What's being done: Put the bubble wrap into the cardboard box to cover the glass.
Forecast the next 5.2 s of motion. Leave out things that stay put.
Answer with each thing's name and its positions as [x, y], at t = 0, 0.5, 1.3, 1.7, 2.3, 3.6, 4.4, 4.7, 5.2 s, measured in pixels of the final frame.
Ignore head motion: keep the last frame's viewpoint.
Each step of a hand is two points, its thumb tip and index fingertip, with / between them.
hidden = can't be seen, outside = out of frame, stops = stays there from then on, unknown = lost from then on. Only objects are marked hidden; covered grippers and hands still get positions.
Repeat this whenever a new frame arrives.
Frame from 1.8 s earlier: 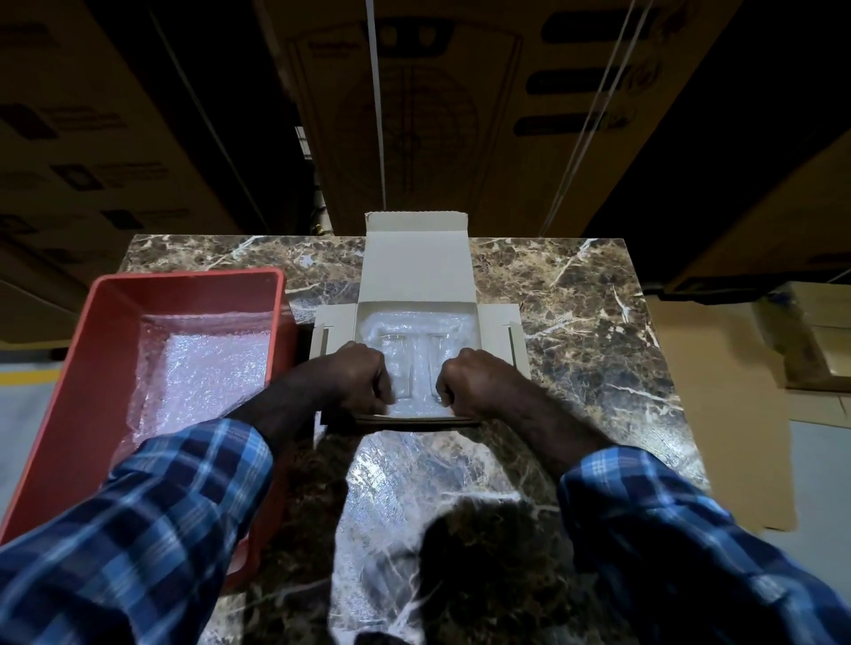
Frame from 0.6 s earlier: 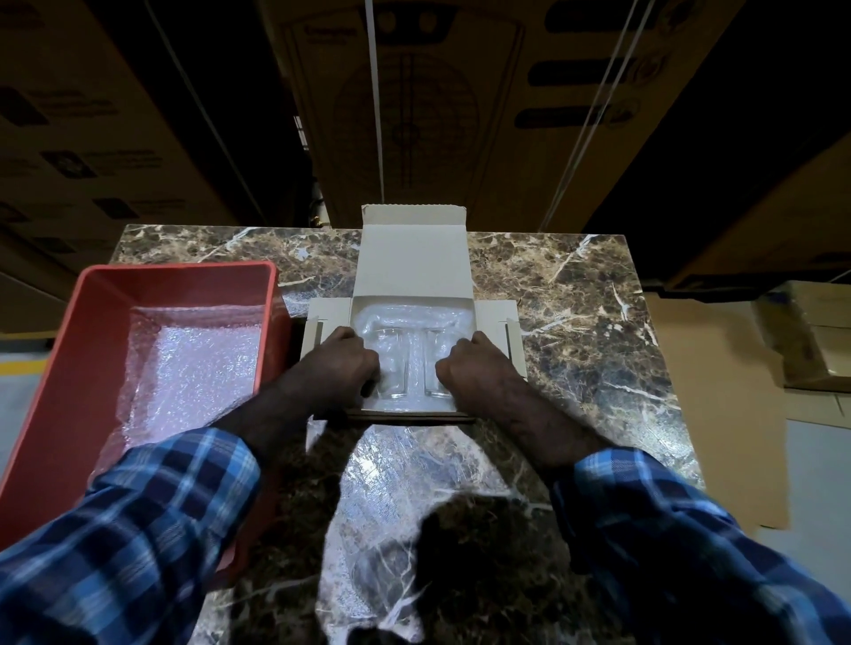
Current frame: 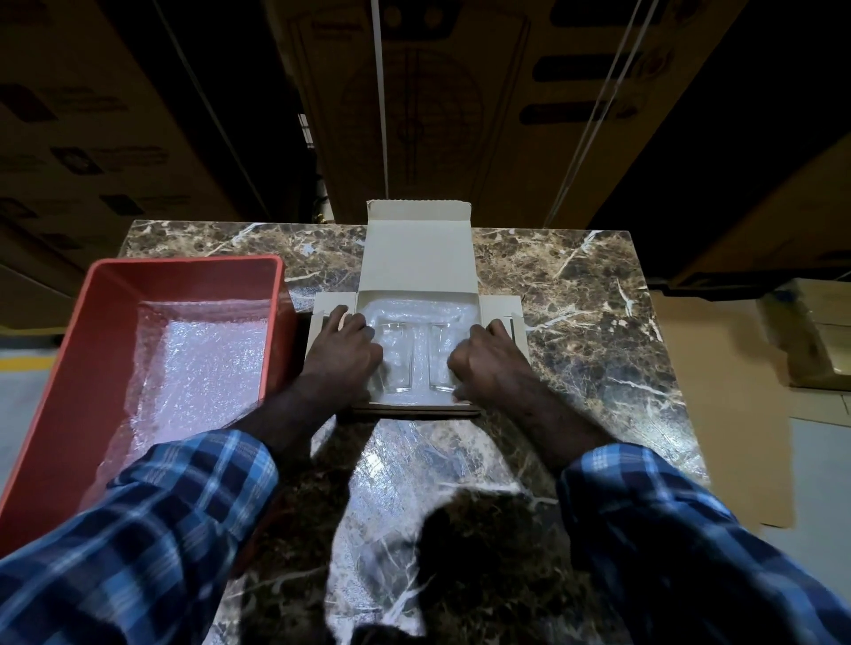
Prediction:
clear bubble wrap sheet: [199, 383] [199, 383] [199, 383] [199, 383] [199, 383] [255, 392] [249, 395] [233, 399] [241, 300]
left hand: [355, 392]/[353, 364] [373, 384]/[364, 336] [393, 393]/[384, 367] [386, 499]/[379, 466] [378, 557]/[360, 502] [185, 499]/[185, 481] [172, 440]/[171, 443] [150, 429]/[153, 423] [36, 287]/[51, 276]
right hand: [454, 393]/[463, 374] [454, 401]/[452, 331] [454, 392]/[460, 375] [431, 484]/[429, 468] [411, 528]/[410, 475] [213, 465]/[222, 463] [226, 463]/[238, 432] [179, 459]/[193, 445] [243, 309]/[228, 295]

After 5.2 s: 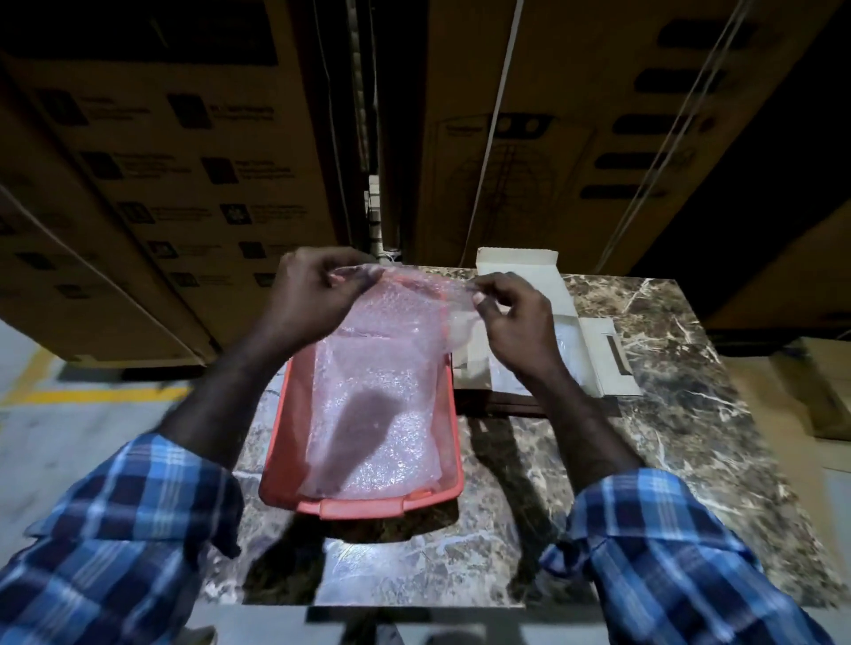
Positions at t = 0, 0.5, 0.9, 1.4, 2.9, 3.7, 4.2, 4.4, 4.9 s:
clear bubble wrap sheet: [406, 313] [611, 301] [729, 413] [654, 479] [667, 513] [630, 490] [620, 493] [626, 493] [611, 491]
left hand: [378, 271]/[378, 267] [592, 275]/[599, 266] [703, 378]/[703, 385] [624, 477]/[636, 484] [603, 516]/[598, 540] [558, 455]/[555, 463] [558, 462]/[542, 462] [559, 460]/[536, 443] [603, 493]/[591, 458]
right hand: [477, 297]/[468, 288] [727, 297]/[718, 273] outside/[840, 399] [742, 533]/[718, 513] [747, 553]/[758, 557] [714, 468]/[704, 462] [694, 472]/[702, 469] [698, 474]/[718, 464] [617, 492]/[609, 459]

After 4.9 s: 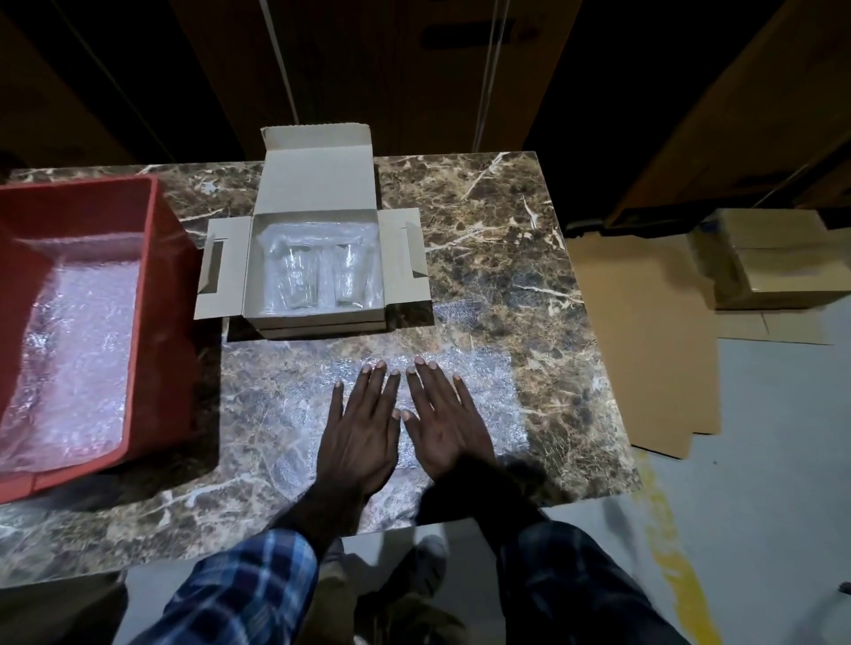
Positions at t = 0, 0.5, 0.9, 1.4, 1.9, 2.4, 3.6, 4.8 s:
clear bubble wrap sheet: [410, 408] [419, 408] [411, 408] [416, 401] [413, 406] [416, 404] [375, 396] [342, 412]
left hand: [394, 413]/[391, 376] [393, 411]/[379, 368] [350, 426]/[328, 380] [402, 469]/[394, 422] [350, 455]/[357, 419] [391, 471]/[400, 421] [380, 436]/[397, 405] [306, 394]/[314, 369]
right hand: [410, 409]/[415, 373] [446, 402]/[461, 360] [471, 409]/[499, 363] [454, 439]/[450, 421] [475, 444]/[461, 420] [516, 439]/[503, 417] [397, 426]/[412, 389] [358, 416]/[372, 377]

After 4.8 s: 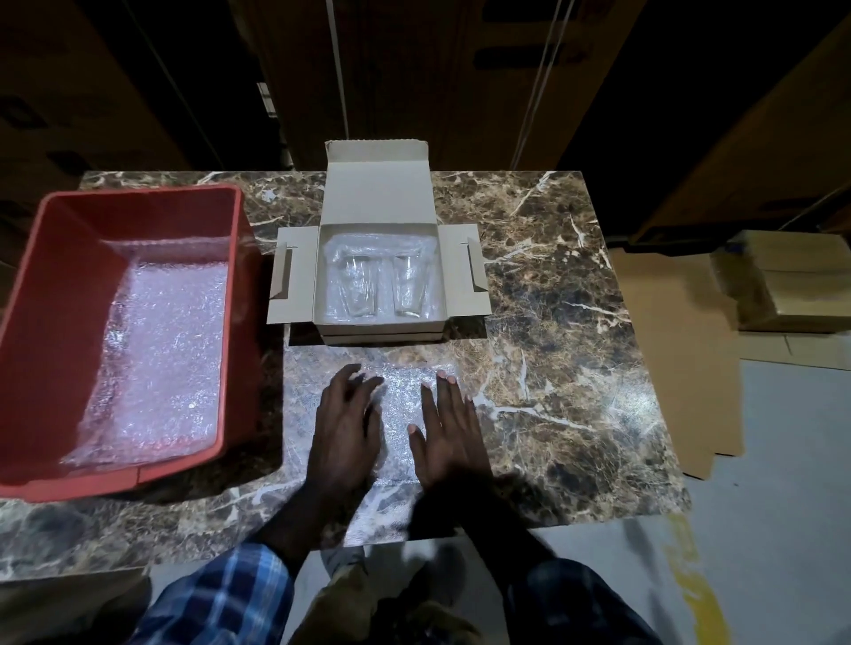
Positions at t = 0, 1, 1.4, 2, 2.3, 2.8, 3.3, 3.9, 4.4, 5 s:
clear bubble wrap sheet: [402, 419] [413, 419] [418, 412] [409, 346] [386, 242] [383, 269] [380, 279] [382, 286] stops
left hand: [370, 401]/[378, 376] [431, 491]/[416, 431] [415, 464]/[414, 419] [375, 342]/[387, 312] [341, 202]/[351, 169] [340, 308]/[357, 276] [366, 312]/[365, 267] [359, 328]/[362, 236] [359, 327]/[358, 246] [354, 323]/[358, 243]
right hand: [416, 424]/[428, 386] [461, 456]/[461, 438] [472, 436]/[461, 411] [454, 334]/[441, 320] [439, 210]/[430, 186] [429, 305]/[411, 281] [395, 292]/[397, 261] [406, 322]/[391, 236] [408, 326]/[399, 237] [404, 303]/[409, 232]

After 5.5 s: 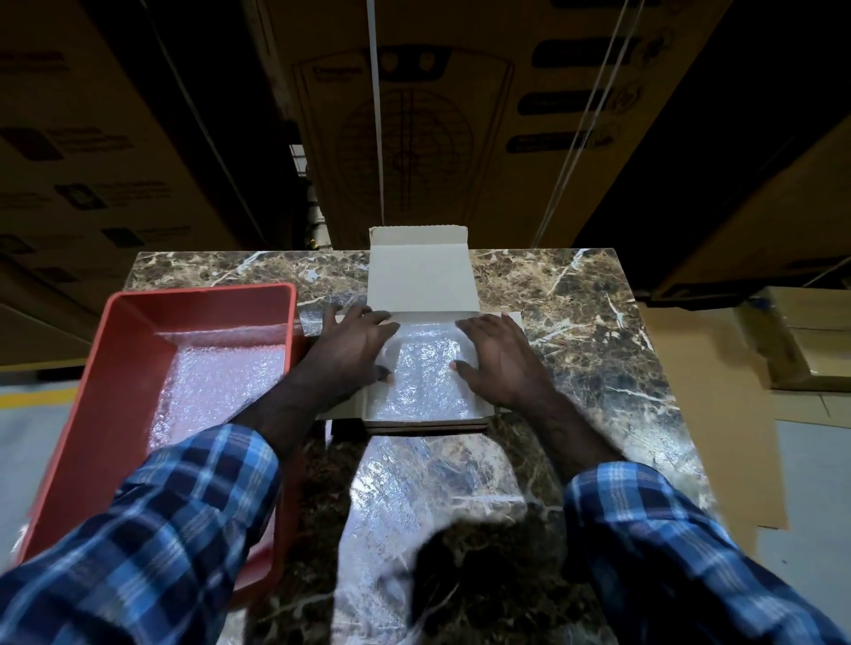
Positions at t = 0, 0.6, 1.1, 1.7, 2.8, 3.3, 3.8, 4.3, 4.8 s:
clear bubble wrap sheet: [219, 406] [219, 406] [219, 406] [227, 431] [226, 440] [209, 445] [220, 418] [414, 388] [661, 378]
left hand: [391, 376]/[397, 317] [248, 481]/[238, 442] [183, 549]/[185, 491] [186, 519]/[192, 485] [178, 432]/[187, 439] [183, 474]/[207, 412] [159, 389]/[183, 379] [368, 382]/[379, 332] [628, 386]/[603, 351]
right hand: [451, 360]/[461, 316] [326, 453]/[321, 425] [226, 522]/[224, 503] [235, 483]/[235, 476] [235, 540]/[221, 452] [221, 403]/[216, 408] [211, 422]/[226, 395] [520, 366]/[505, 359] [805, 388]/[789, 363]

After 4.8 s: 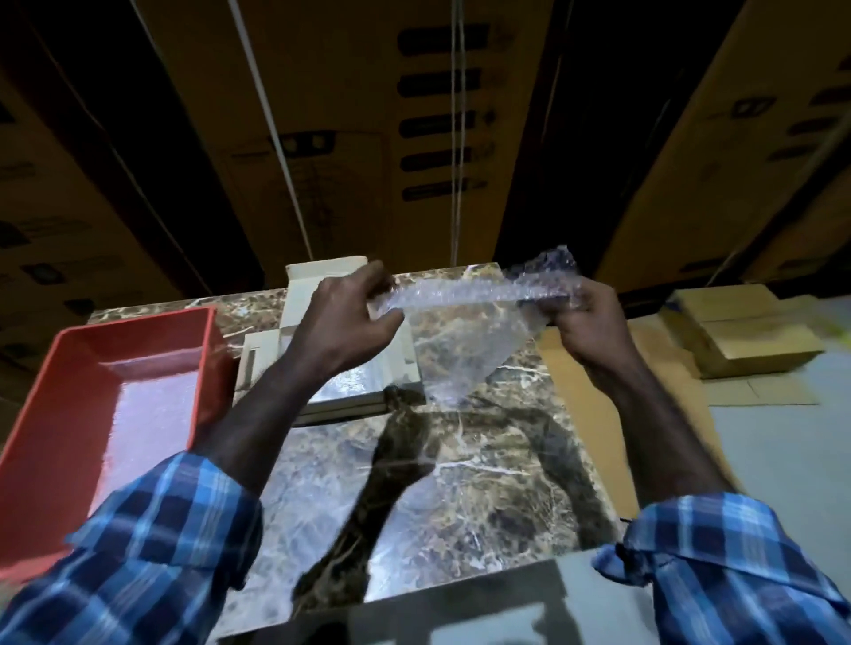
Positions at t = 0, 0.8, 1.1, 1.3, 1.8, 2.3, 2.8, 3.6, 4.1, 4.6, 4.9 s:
clear bubble wrap sheet: [468, 323] [443, 484] [450, 482] [450, 472] [450, 480] [441, 448] stops
left hand: [398, 309]/[390, 293] [388, 514]/[373, 530] [386, 459]/[388, 473] [374, 442]/[375, 459] [396, 521]/[391, 473] [370, 469]/[364, 477] [368, 461]/[363, 469] [418, 469]/[417, 435] [397, 467]/[373, 433] [390, 481]/[370, 443] [435, 509]/[427, 469]
right hand: [539, 305]/[523, 290] [527, 507]/[525, 516] [525, 468]/[533, 490] [516, 460]/[534, 498] [515, 496]/[518, 497] [512, 456]/[519, 469] [524, 461]/[534, 473] [445, 470]/[436, 432] [483, 444]/[507, 413] [490, 455]/[510, 425] [498, 508]/[496, 476]

